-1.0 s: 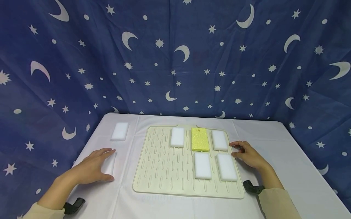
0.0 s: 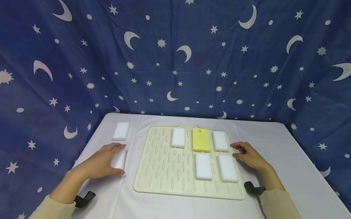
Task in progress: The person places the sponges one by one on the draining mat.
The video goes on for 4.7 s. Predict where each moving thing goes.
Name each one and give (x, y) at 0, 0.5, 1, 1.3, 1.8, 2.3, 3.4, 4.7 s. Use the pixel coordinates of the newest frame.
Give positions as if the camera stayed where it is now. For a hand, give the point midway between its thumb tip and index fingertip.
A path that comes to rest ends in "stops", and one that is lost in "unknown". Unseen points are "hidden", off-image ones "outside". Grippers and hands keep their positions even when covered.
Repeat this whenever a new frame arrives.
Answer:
white rectangular sponge: (117, 158) (128, 155) (138, 154) (145, 155) (155, 156) (164, 157) (176, 161) (179, 162)
left hand: (125, 158) (135, 155) (145, 154) (151, 154) (161, 156) (170, 158) (182, 161) (185, 162)

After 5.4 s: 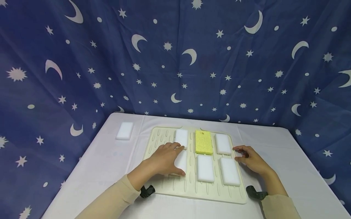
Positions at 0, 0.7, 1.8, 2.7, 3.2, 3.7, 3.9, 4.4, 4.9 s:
left hand: (184, 160) (170, 149) (147, 136) (133, 130) (130, 130) stops

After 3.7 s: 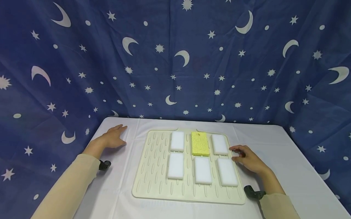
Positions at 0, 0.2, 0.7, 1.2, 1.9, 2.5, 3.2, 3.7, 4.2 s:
white rectangular sponge: (120, 135) (120, 135) (120, 135) (119, 134) (128, 133) (138, 135) (150, 137) (155, 139) (157, 139)
left hand: (125, 135) (125, 134) (125, 134) (124, 133) (133, 133) (142, 134) (155, 137) (160, 140) (162, 140)

